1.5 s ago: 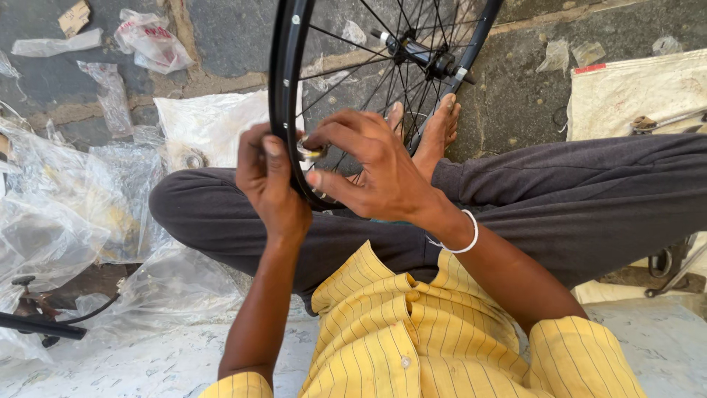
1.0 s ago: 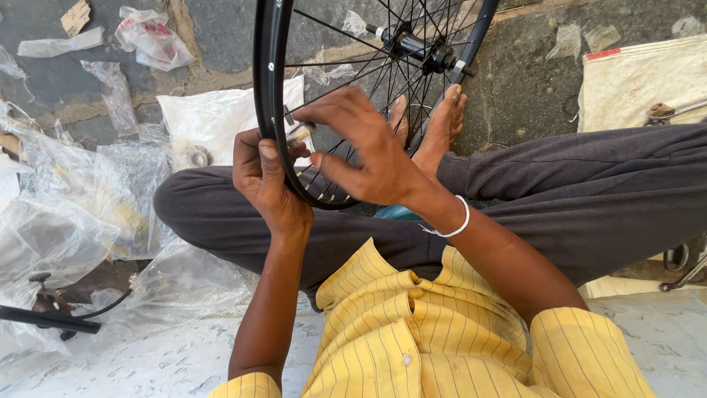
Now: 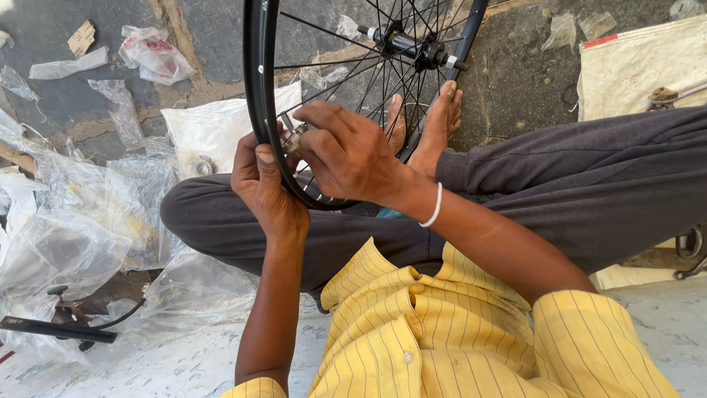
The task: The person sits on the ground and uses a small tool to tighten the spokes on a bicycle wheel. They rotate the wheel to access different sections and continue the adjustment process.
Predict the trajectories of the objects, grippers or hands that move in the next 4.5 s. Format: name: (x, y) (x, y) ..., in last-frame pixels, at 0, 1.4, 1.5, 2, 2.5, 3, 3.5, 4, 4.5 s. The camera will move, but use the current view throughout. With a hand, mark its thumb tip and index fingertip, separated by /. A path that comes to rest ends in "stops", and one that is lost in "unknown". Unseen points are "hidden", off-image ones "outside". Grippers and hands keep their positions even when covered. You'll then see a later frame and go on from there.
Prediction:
round metal spoke wrench: (295, 139) (305, 139) (308, 142) (305, 141) (305, 145) (322, 130) (301, 144) (305, 144) (300, 136)
left hand: (265, 149)/(275, 132) (270, 140)/(287, 149) (271, 141)/(283, 142) (269, 145)/(283, 140) (269, 142)/(285, 139) (260, 118)/(285, 139) (269, 150)/(280, 149) (275, 148)/(284, 135) (276, 147)/(287, 132)
right hand: (298, 149)/(295, 124) (314, 151)/(306, 123) (312, 155)/(304, 120) (315, 150)/(305, 127) (318, 160)/(308, 129) (310, 159)/(320, 130) (312, 166)/(304, 133) (309, 155)/(309, 129) (317, 160)/(311, 130)

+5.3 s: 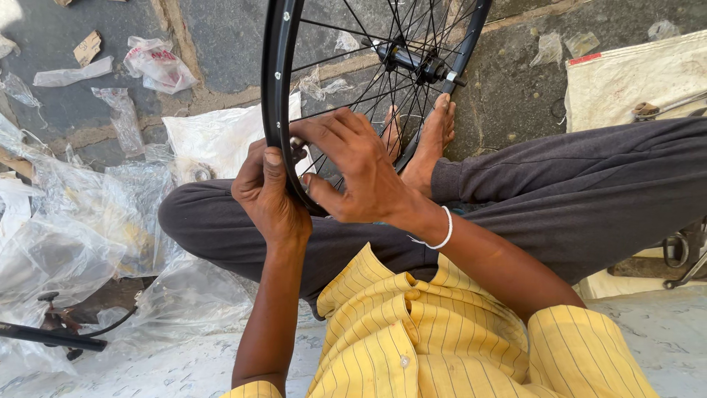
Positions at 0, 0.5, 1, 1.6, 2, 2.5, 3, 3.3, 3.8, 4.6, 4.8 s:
black spoked bicycle wheel: (402, 59) (397, 63) (391, 59) (393, 60) (393, 56) (383, 59) (392, 60) (392, 62) (394, 64) (390, 69) (391, 58)
round metal spoke wrench: (296, 145) (334, 141) (303, 157) (304, 157) (302, 157) (296, 125) (286, 145) (286, 145) (282, 144) (332, 114) (304, 154)
left hand: (273, 151)/(285, 141) (273, 153)/(292, 167) (270, 155)/(285, 157) (270, 158)/(287, 154) (266, 155)/(282, 154) (245, 149)/(273, 161) (251, 148)/(267, 141) (253, 152)/(265, 142) (256, 151)/(269, 141) (265, 132)/(290, 147) (273, 156)/(295, 166)
right hand: (308, 172)/(303, 136) (327, 159)/(329, 126) (312, 175)/(305, 133) (311, 169)/(301, 136) (310, 175)/(294, 131) (301, 144)/(302, 112) (291, 150)/(282, 118) (286, 154)/(287, 128) (296, 166)/(289, 134) (322, 139)/(331, 111) (318, 169)/(305, 134)

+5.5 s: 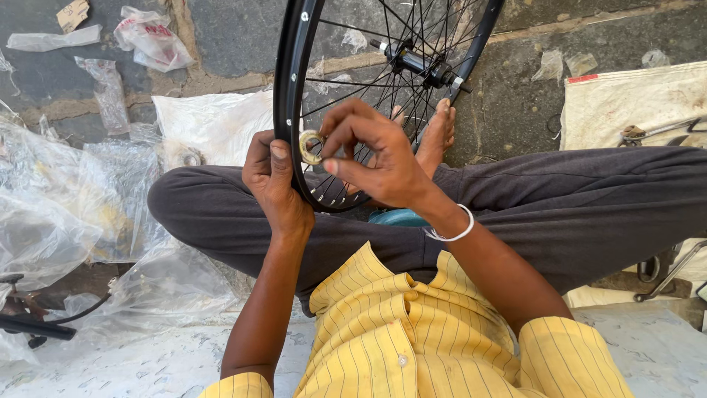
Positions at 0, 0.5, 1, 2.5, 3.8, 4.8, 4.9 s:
round metal spoke wrench: (312, 147) (313, 145) (333, 126) (308, 144) (318, 155) (302, 126) (299, 127)
left hand: (277, 145)/(290, 143) (276, 141)/(290, 142) (285, 142)/(299, 155) (265, 141)/(286, 130) (283, 150)/(296, 150) (267, 131)/(280, 137) (262, 130)/(275, 137)
right hand: (318, 161)/(323, 141) (316, 169)/(309, 130) (324, 153)/(324, 122) (316, 165)/(318, 141) (322, 171)/(320, 131) (320, 149)/(306, 103) (316, 155)/(299, 111)

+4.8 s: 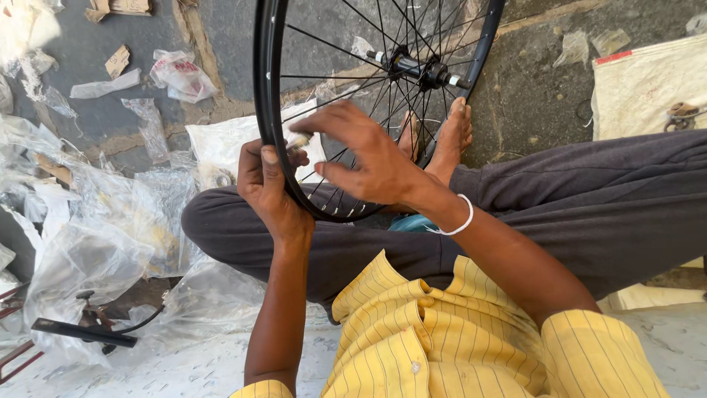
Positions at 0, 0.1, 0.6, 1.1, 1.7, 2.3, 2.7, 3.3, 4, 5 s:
round metal spoke wrench: (298, 139) (295, 140) (293, 152) (295, 150) (298, 148) (337, 115) (309, 153) (305, 149) (315, 147) (299, 155)
left hand: (264, 148)/(279, 152) (260, 148)/(276, 153) (258, 156)/(270, 151) (261, 156)/(273, 153) (265, 153)/(278, 149) (264, 139)/(293, 152) (273, 153)/(286, 151) (270, 152)/(287, 152) (273, 154)/(291, 163) (273, 163)/(282, 148)
right hand: (318, 160)/(300, 117) (314, 166)/(293, 125) (301, 163)/(297, 143) (308, 161)/(287, 128) (299, 153)/(290, 126) (326, 146)/(330, 115) (312, 163)/(301, 129) (311, 156)/(308, 129) (318, 165)/(315, 124) (315, 175)/(310, 150)

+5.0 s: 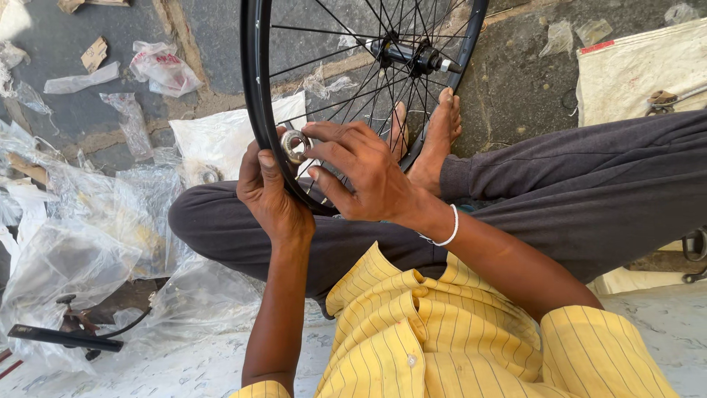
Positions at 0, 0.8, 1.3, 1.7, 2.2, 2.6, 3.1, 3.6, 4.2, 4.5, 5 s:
black spoked bicycle wheel: (400, 54) (397, 50) (394, 44) (391, 45) (391, 46) (383, 47) (386, 53) (383, 54) (386, 57) stops
round metal spoke wrench: (294, 146) (347, 104) (301, 140) (306, 148) (303, 148) (298, 119) (275, 130) (291, 110) (283, 130) (282, 129) (292, 134)
left hand: (266, 155)/(276, 139) (264, 133)/(287, 142) (273, 151)/(287, 150) (269, 151)/(286, 148) (269, 149)/(287, 149) (245, 120)/(262, 131) (240, 133)/(255, 134) (247, 135)/(255, 120) (247, 134)/(258, 125) (248, 132)/(261, 127) (254, 131)/(266, 128)
right hand: (311, 167)/(306, 142) (335, 135)/(338, 108) (313, 165)/(300, 116) (312, 153)/(296, 114) (311, 167)/(298, 135) (303, 137)/(305, 101) (287, 143)/(273, 112) (300, 126)/(284, 101) (293, 142)/(288, 125) (298, 145)/(292, 122) (290, 145)/(278, 105)

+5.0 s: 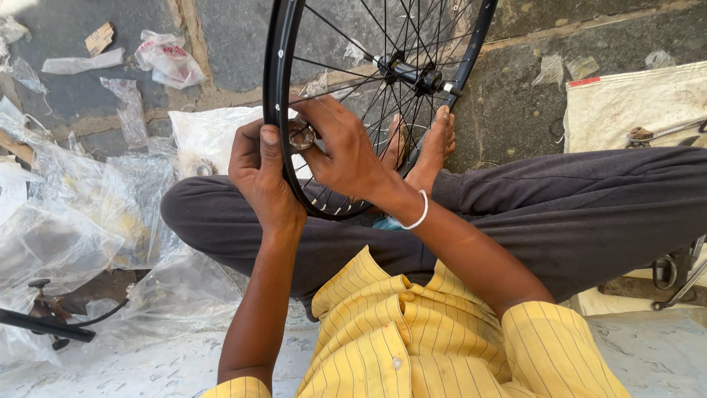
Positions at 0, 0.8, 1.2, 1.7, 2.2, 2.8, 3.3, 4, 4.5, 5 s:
black spoked bicycle wheel: (403, 72) (406, 56) (410, 60) (407, 66) (410, 62) (406, 64) (407, 64) (414, 71) (411, 64) (414, 58)
round metal spoke wrench: (300, 135) (312, 142) (317, 145) (315, 146) (309, 141) (337, 123) (304, 147) (307, 142) (331, 117) (321, 154)
left hand: (266, 128)/(276, 127) (281, 143)/(292, 146) (281, 145)/(295, 142) (281, 146)/(296, 144) (278, 142)/(293, 143) (263, 113)/(287, 131) (270, 147)/(283, 147) (276, 148)/(288, 142) (249, 104)/(285, 123) (288, 154)/(295, 153)
right hand: (298, 146)/(290, 106) (322, 156)/(319, 130) (326, 155)/(322, 124) (326, 157)/(321, 137) (321, 160)/(316, 132) (317, 146)/(330, 119) (314, 155)/(310, 131) (316, 159)/(316, 137) (327, 141)/(339, 119) (325, 169)/(317, 133)

